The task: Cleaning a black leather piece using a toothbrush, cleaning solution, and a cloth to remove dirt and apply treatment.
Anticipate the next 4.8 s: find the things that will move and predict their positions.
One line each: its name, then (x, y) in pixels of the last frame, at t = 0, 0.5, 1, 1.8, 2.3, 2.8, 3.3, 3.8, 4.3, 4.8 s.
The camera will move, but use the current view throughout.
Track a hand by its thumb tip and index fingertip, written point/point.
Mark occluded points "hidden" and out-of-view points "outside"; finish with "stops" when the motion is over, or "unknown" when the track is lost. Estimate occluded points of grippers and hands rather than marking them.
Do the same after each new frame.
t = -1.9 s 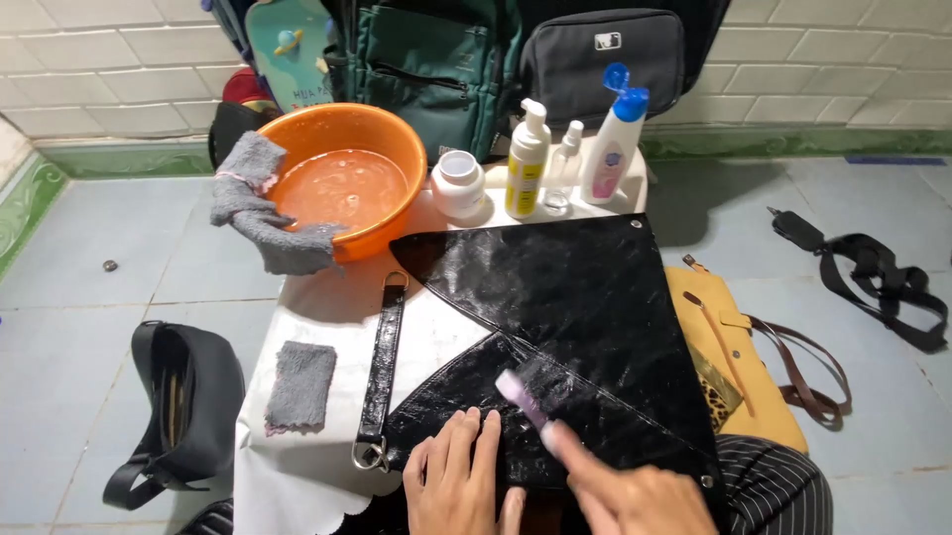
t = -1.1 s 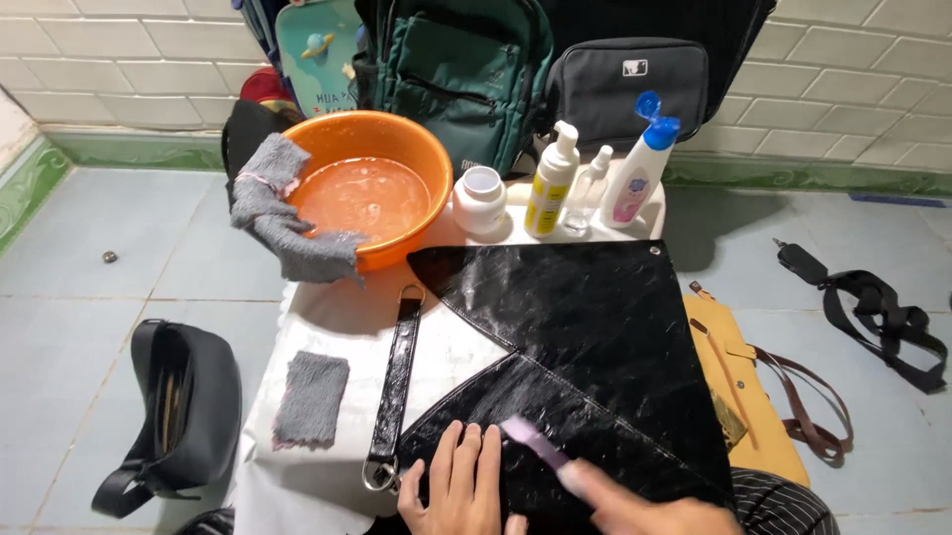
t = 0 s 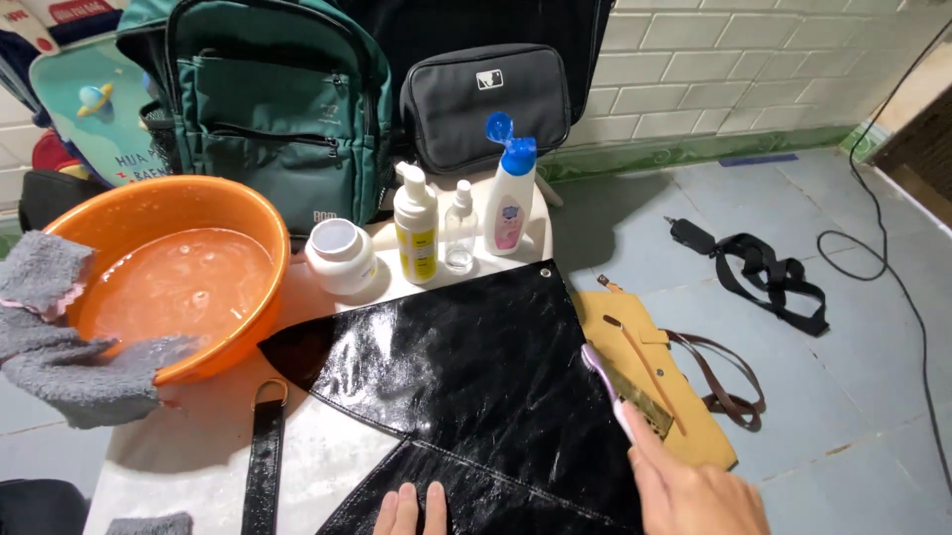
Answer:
purple and white toothbrush: (616, 403) (579, 348) (552, 332) (578, 336) (443, 370) (413, 356) (476, 370) (514, 380) (559, 390) (603, 412)
left hand: (443, 516)/(439, 492) (440, 496)/(438, 474) (441, 501)/(440, 477) (426, 482)/(424, 464) (442, 491)/(442, 470) (441, 497)/(444, 479) (445, 508)/(447, 481) (444, 521)/(448, 478) outside/(442, 480) outside/(440, 491)
right hand: (645, 462)/(631, 403) (601, 395)/(587, 354) (574, 383)/(565, 326) (594, 380)/(591, 329) (480, 408)/(453, 384) (444, 393)/(423, 353) (513, 416)/(487, 375) (549, 421)/(519, 384) (598, 437)/(567, 393) (648, 467)/(618, 424)

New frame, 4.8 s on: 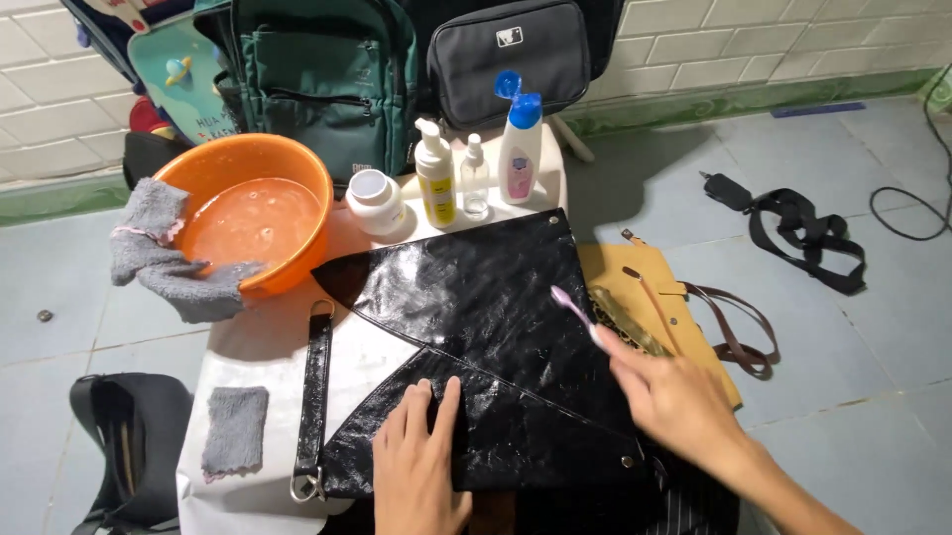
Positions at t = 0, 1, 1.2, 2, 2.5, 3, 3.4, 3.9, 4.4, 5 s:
purple and white toothbrush: (591, 327) (632, 396) (629, 423) (642, 451) (604, 462) (622, 414) (613, 494) (638, 483) (596, 448) (602, 450)
left hand: (456, 496)/(452, 384) (500, 468)/(521, 403) (508, 467)/(526, 409) (510, 480)/(515, 405) (507, 467)/(511, 408) (499, 482)/(509, 401) (506, 462)/(534, 388) (500, 462)/(528, 387) (506, 487)/(509, 399) (494, 495)/(480, 416)
right hand: (625, 370)/(603, 337) (672, 452)/(649, 396) (675, 481)/(645, 427) (700, 498)/(665, 458) (648, 510)/(607, 458) (663, 462)/(641, 416) outside/(625, 496) (659, 513)/outside (643, 503)/(618, 452) (635, 509)/(616, 464)

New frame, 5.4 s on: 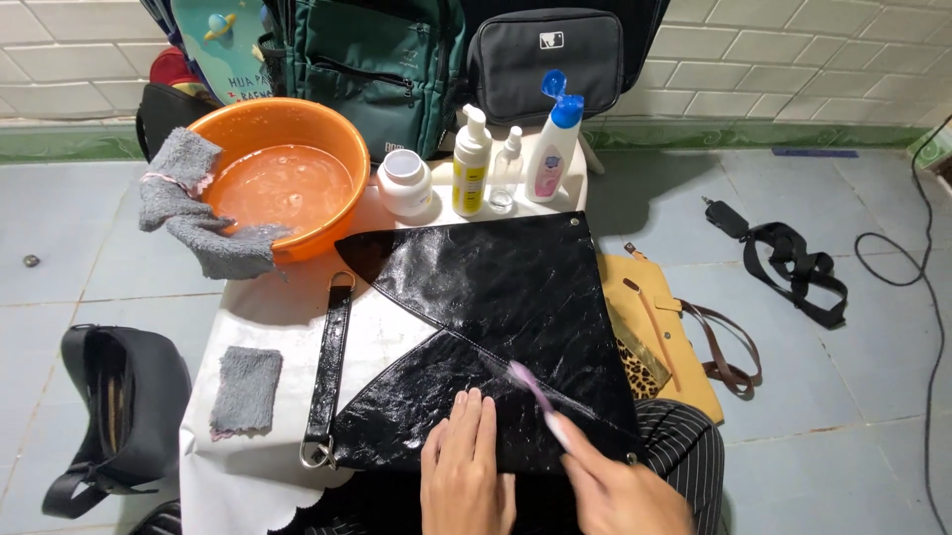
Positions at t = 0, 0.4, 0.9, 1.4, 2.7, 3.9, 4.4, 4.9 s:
purple and white toothbrush: (547, 410) (584, 448) (546, 385) (516, 377) (530, 263) (601, 371) (488, 412) (517, 409)
left hand: (491, 485)/(486, 405) (492, 480)/(489, 404) (494, 473)/(490, 398) (491, 472)/(487, 399) (493, 463)/(492, 402) (484, 449)/(492, 402) (424, 489)/(424, 426) (388, 485)/(382, 436)
right hand: (579, 469)/(561, 418) (612, 507)/(598, 457) (573, 446)/(558, 397) (552, 418)/(530, 389) (545, 281)/(546, 299) (626, 414)/(609, 379) (530, 456)/(502, 414) (556, 459)/(531, 411)

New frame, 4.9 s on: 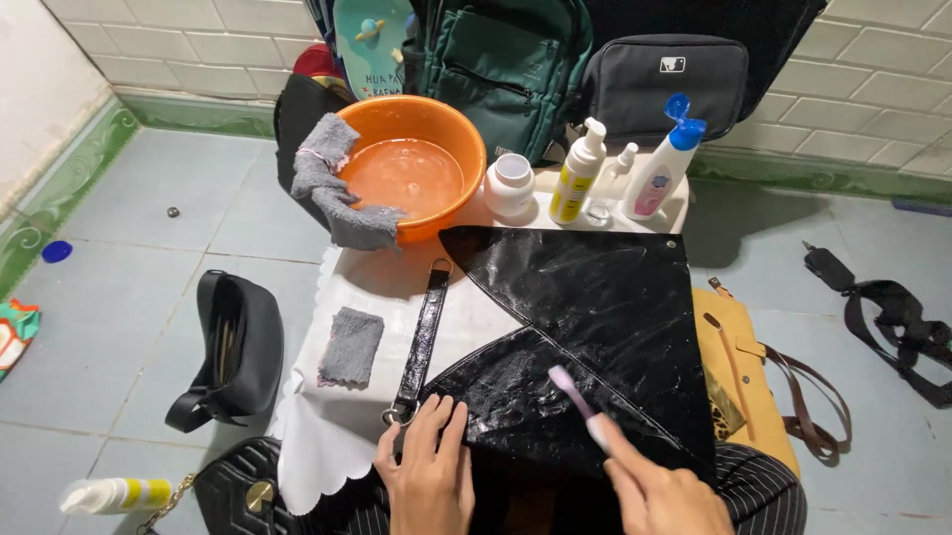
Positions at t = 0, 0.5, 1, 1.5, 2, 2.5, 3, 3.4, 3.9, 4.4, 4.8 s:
purple and white toothbrush: (588, 415) (660, 471) (663, 486) (612, 474) (611, 421) (719, 495) (687, 449) (655, 474) (640, 438) (655, 398) (619, 391)
left hand: (460, 456)/(464, 410) (519, 444)/(536, 404) (537, 461)/(587, 383) (545, 469)/(573, 383) (546, 466)/(572, 383) (558, 463)/(574, 380) (555, 466)/(569, 381) (557, 460)/(570, 382) (562, 460)/(571, 379) (556, 467)/(571, 384) (586, 408)/(588, 383)
right hand: (621, 471)/(601, 420) (687, 533)/(678, 485) outside/(685, 493) outside/(630, 475) (631, 490)/(624, 436) outside/(714, 511) (686, 511)/(686, 455) outside/(659, 489) (650, 504)/(661, 446) (671, 460)/(663, 406) (644, 449)/(635, 405)

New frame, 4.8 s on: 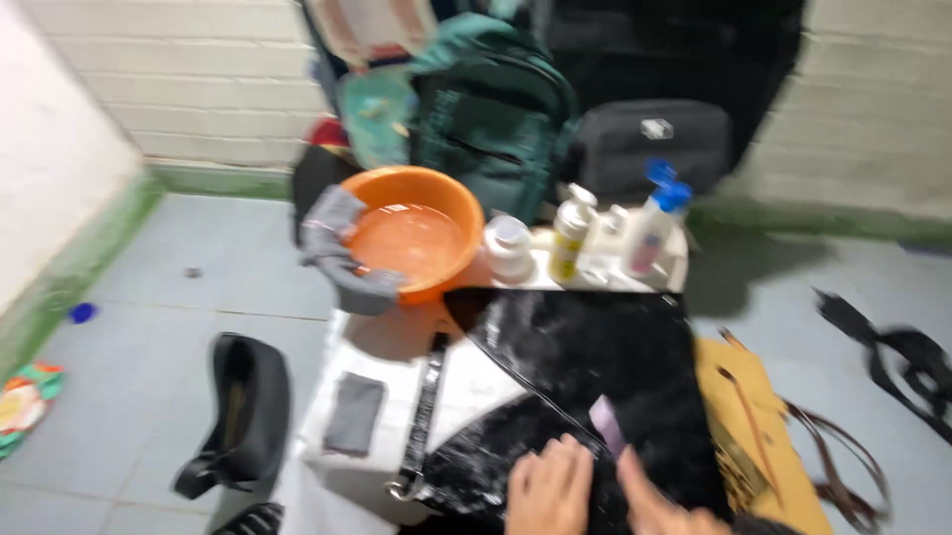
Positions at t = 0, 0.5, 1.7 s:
purple and white toothbrush: (617, 446) (590, 373) (642, 318)
right hand: (648, 507)/(634, 461) (611, 427)/(596, 388) (649, 358)/(644, 313)

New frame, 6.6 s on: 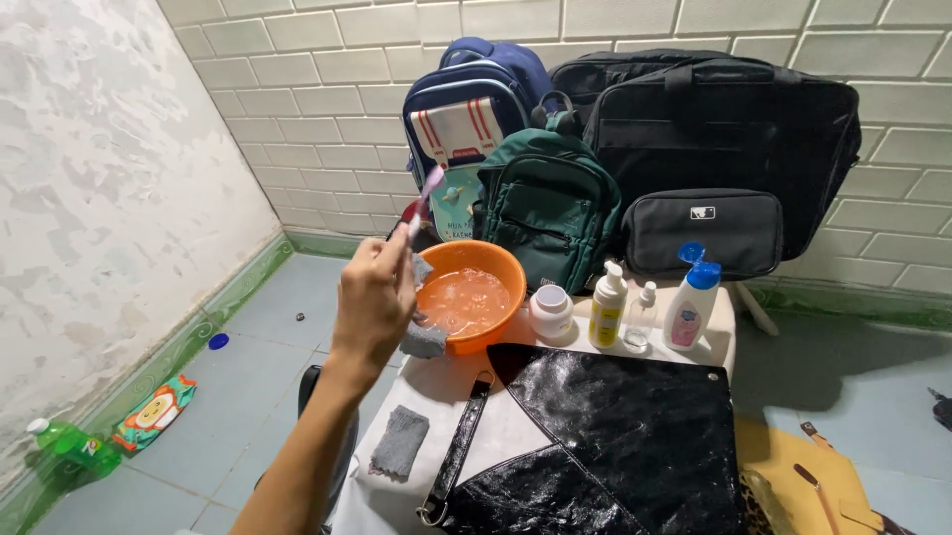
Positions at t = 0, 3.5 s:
purple and white toothbrush: (416, 215) (448, 440)
left hand: (406, 256)/(410, 229) (455, 351)/(435, 327)

